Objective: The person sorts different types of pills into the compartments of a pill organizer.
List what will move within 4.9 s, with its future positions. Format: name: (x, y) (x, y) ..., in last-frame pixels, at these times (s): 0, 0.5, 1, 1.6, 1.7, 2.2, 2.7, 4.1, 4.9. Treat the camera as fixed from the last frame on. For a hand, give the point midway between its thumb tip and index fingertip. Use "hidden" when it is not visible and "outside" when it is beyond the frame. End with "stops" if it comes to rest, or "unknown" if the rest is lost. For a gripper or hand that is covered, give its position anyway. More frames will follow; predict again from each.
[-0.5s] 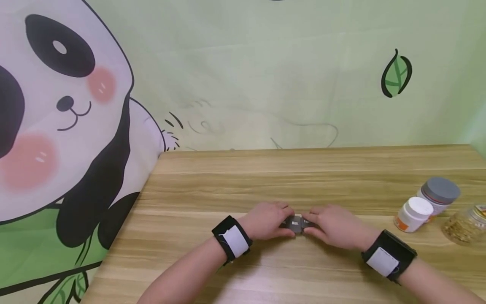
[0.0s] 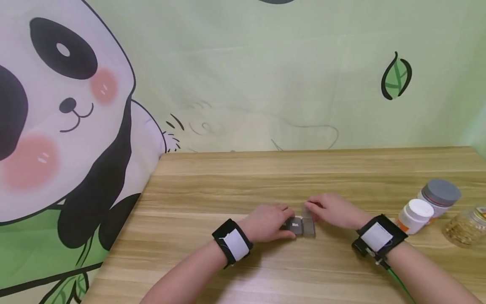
small white pill bottle: (412, 220) (412, 220) (412, 220) (412, 220) (412, 220) (410, 220) (405, 221) (307, 260) (306, 260)
white bottle cap: (421, 209) (421, 209) (421, 209) (421, 209) (421, 209) (420, 208) (414, 211) (309, 254) (308, 255)
left hand: (288, 221) (285, 217) (283, 213) (274, 214) (273, 213) (271, 210) (271, 214) (303, 256) (300, 260)
right hand: (298, 206) (300, 203) (317, 215) (394, 228) (404, 227) (397, 212) (389, 212) (295, 253) (296, 253)

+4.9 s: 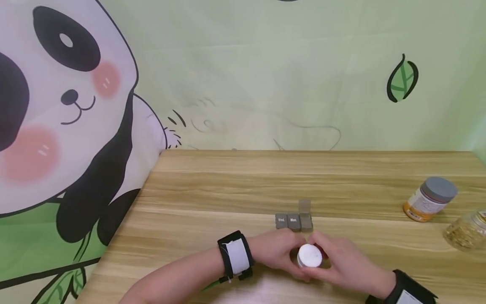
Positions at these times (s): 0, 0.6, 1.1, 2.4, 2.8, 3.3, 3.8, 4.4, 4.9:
right hand: (297, 253) (302, 253) (298, 250) (302, 245) (299, 252) (299, 245) (302, 251) (298, 246) (301, 251)

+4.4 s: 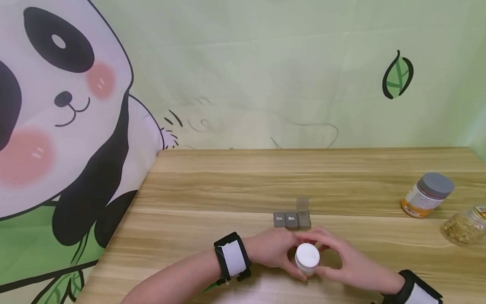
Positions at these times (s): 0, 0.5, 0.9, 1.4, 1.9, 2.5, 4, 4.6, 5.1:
white bottle cap: (308, 255) (308, 255) (307, 254) (322, 243) (355, 243) (352, 250) (348, 254) stops
left hand: (300, 258) (298, 259) (298, 258) (299, 259) (299, 259) (299, 260) (282, 225) (284, 217) (282, 216)
right hand: (296, 244) (299, 250) (297, 246) (311, 236) (340, 236) (336, 244) (312, 250) (292, 252) (293, 253)

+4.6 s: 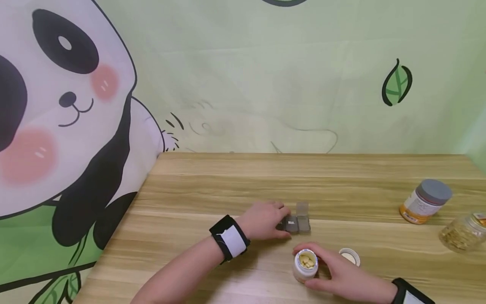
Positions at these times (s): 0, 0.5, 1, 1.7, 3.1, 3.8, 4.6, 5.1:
small white pill bottle: (305, 266) (305, 267) (324, 228) (325, 218) (319, 220) (315, 220) stops
right hand: (292, 256) (293, 257) (311, 223) (309, 213) (304, 215) stops

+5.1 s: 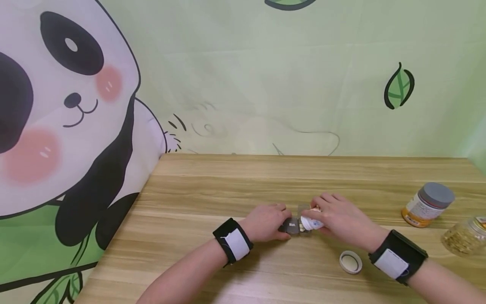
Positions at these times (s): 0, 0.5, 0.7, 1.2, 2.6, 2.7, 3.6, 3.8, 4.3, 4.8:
small white pill bottle: (314, 221) (321, 222) (324, 221) (330, 235) (318, 259) stops
white bottle cap: (350, 262) (350, 262) (350, 262) (350, 262) (350, 262) (350, 262) (358, 239) (354, 238) (326, 250) (321, 252)
left hand: (283, 223) (283, 223) (283, 223) (283, 223) (311, 247) (313, 249) (312, 254) stops
right hand: (302, 217) (306, 216) (309, 216) (316, 225) (331, 253) (330, 254) (341, 229) (340, 228) (320, 244) (312, 246)

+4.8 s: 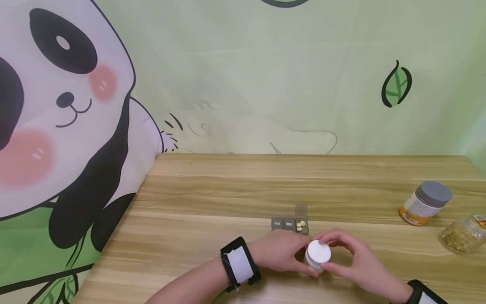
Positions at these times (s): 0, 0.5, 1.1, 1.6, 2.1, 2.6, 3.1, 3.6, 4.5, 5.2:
right hand: (310, 246) (308, 244) (306, 246) (309, 241) (300, 244) (311, 243) (301, 245) (309, 243) (309, 243) (304, 248)

